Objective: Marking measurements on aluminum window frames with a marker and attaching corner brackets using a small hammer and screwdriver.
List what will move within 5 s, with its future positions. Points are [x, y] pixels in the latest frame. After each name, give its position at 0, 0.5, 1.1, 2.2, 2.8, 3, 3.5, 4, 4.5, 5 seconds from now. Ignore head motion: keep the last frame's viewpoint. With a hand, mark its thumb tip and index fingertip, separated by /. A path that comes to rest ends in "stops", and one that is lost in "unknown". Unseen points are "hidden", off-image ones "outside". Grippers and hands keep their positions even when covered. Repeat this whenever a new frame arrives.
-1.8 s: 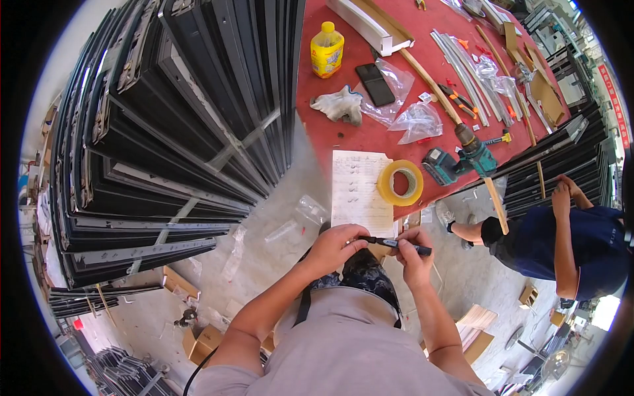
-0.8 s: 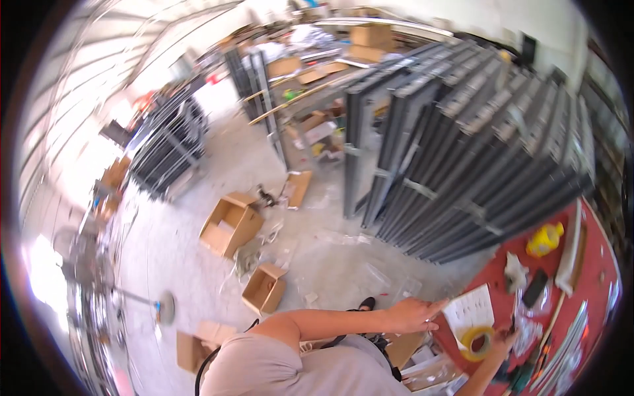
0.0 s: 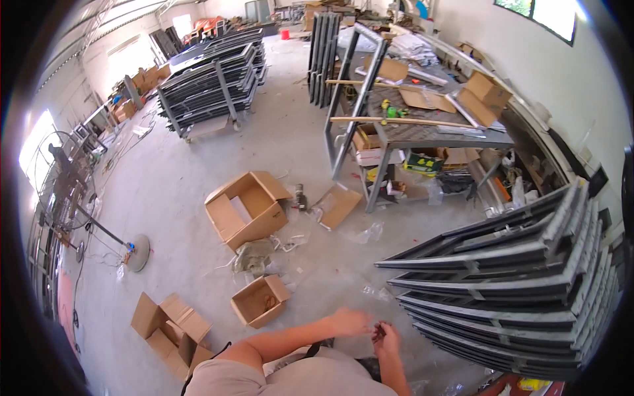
white marker: hidden hidden hidden hidden hidden hidden hidden [370, 53] [336, 43] [335, 44]
left hand: [373, 332]/[369, 321] [325, 260]/[320, 259] [287, 167]/[281, 176] [310, 82]/[312, 84] [333, 67]/[333, 68] [351, 65]/[351, 65] [381, 67]/[380, 70] [365, 53]/[367, 55] [331, 41]/[337, 37] [330, 47]/[332, 49]
right hand: [383, 325]/[381, 322] [365, 246]/[363, 246] [301, 138]/[298, 139] [320, 93]/[320, 94] [339, 79]/[338, 80] [341, 75]/[341, 75] [331, 80]/[330, 82] [336, 67]/[337, 69] [334, 48]/[338, 43] [334, 43]/[334, 44]

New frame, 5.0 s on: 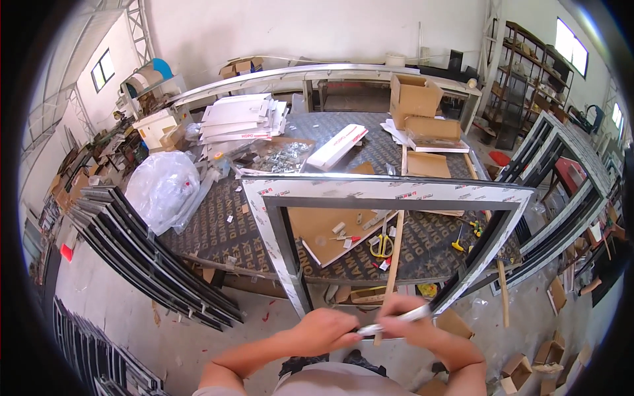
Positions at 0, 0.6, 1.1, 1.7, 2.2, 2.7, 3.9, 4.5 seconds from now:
white marker: [396, 320] [400, 222] [407, 220] [408, 221] [408, 223] [409, 221] [427, 222] [449, 220]
black marker cap: [353, 331] [325, 233] [306, 158] [306, 158] [305, 158] [304, 158] [302, 158] hidden
left hand: [355, 336]/[349, 327] [312, 150]/[297, 152] [319, 159]/[305, 164] [317, 158]/[299, 168] [316, 159]/[300, 166] [315, 158]/[297, 167] [313, 157]/[295, 167] [306, 158]/[290, 167]
right hand: [380, 323]/[384, 323] [382, 207]/[393, 205] [389, 202]/[402, 201] [393, 203]/[405, 204] [391, 206]/[401, 207] [393, 203]/[404, 204] [411, 206]/[422, 208] [435, 207]/[442, 210]

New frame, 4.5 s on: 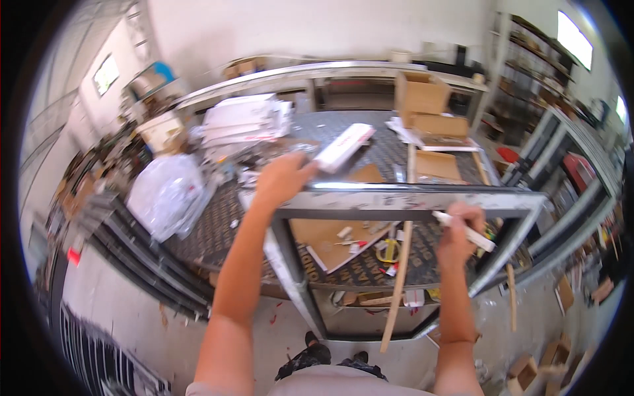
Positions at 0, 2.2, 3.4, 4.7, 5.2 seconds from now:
white marker: [466, 232] [104, 263] [92, 246] [97, 228] [97, 232]
aluminum window frame: [134, 280] [134, 280] [129, 290] [123, 294] [123, 294]
right hand: [452, 217]/[459, 220] [104, 264]/[101, 257] [93, 238]/[95, 235] [98, 223]/[94, 222] [97, 224]/[94, 223]

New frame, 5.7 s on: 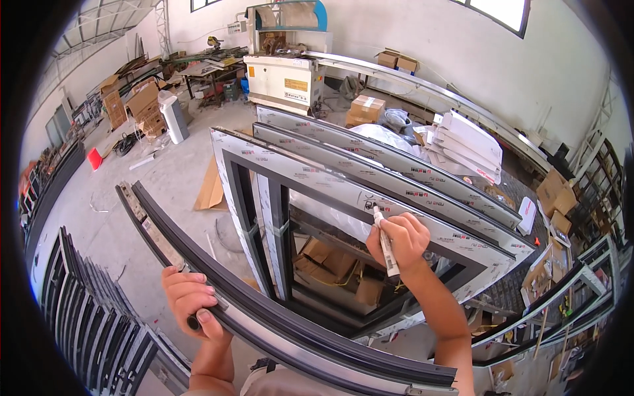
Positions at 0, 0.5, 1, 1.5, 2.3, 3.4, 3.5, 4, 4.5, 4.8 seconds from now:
white marker: [385, 244] [382, 253] [410, 249] [405, 259] [527, 277] [461, 245] [461, 241] [459, 243] [465, 251] [462, 247]
black marker cap: [194, 322] [195, 317] [203, 303] [201, 309] [270, 219] [223, 282] [220, 285] [216, 289] stops
aluminum window frame: [267, 324] [270, 322] [281, 312] [274, 315] [312, 256] [296, 352] [299, 354] [297, 359] stops
aluminum window frame: [357, 191] [357, 191] [357, 191] [357, 191] [356, 201] [326, 325] [328, 328] stops
left hand: [204, 310]/[209, 303] [206, 305]/[211, 299] [215, 289]/[219, 287] [211, 294]/[216, 292] [277, 211]/[267, 215] [240, 276]/[250, 270] [242, 276]/[248, 274] [238, 281]/[244, 279] stops
right hand: [377, 223]/[384, 222] [372, 237]/[378, 234] [401, 231]/[414, 229] [397, 238]/[405, 237] [521, 260]/[520, 245] [448, 227]/[461, 227] [448, 223]/[461, 224] [449, 224]/[463, 225] stops

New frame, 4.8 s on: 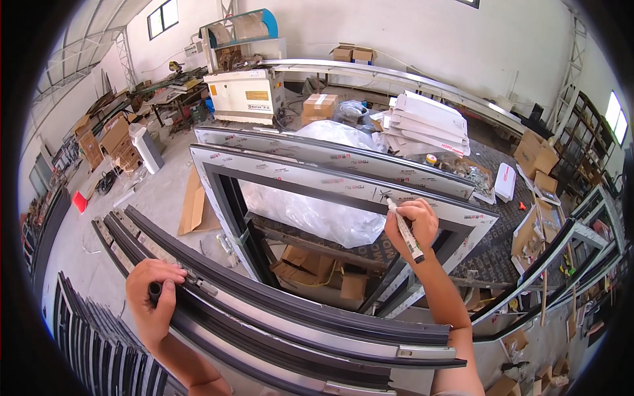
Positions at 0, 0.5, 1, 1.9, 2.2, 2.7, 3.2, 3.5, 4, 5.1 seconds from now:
white marker: [405, 231] [408, 232] [398, 233] [429, 237] [422, 239] [506, 243] [521, 305] [533, 306] [542, 304] [392, 191]
black marker cap: [156, 290] [155, 290] [153, 293] [154, 288] [154, 286] [186, 245] [194, 241] [215, 259] [206, 273] [169, 300]
aluminum window frame: [228, 351] [229, 354] [226, 358] [228, 352] [228, 351] [256, 314] [255, 312] [255, 312] [255, 312] outside
aluminum window frame: [253, 328] [253, 330] [252, 332] [255, 325] [256, 323] [286, 269] [283, 277] [277, 283] [275, 310] [270, 364]
aluminum window frame: [337, 183] [337, 183] [337, 183] [337, 183] [337, 183] [342, 179] [314, 236] [313, 246] [318, 275] [281, 311]
right hand: [391, 211]/[401, 213] [392, 212]/[404, 215] [385, 217]/[395, 218] [414, 213]/[427, 218] [412, 217]/[421, 219] [506, 222]/[506, 213] [524, 284]/[523, 273] [533, 281]/[530, 271] [547, 286]/[532, 267] [378, 180]/[391, 178]

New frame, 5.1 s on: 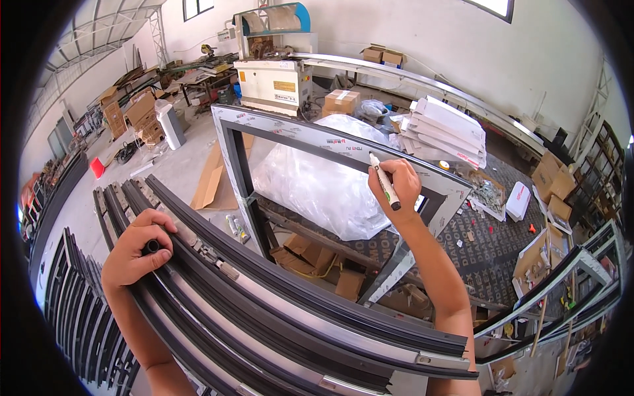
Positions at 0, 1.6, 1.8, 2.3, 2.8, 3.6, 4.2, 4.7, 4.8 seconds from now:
white marker: [384, 182] [392, 189] [395, 192] [391, 190] [400, 189] [419, 204] [430, 202] [428, 206] [424, 206]
right hand: [373, 170]/[384, 168] [381, 176]/[391, 177] [384, 175]/[393, 179] [382, 176]/[391, 178] [388, 174]/[397, 178] [408, 184]/[419, 187] [418, 183]/[430, 187] [416, 187]/[428, 190] [414, 188]/[426, 191]

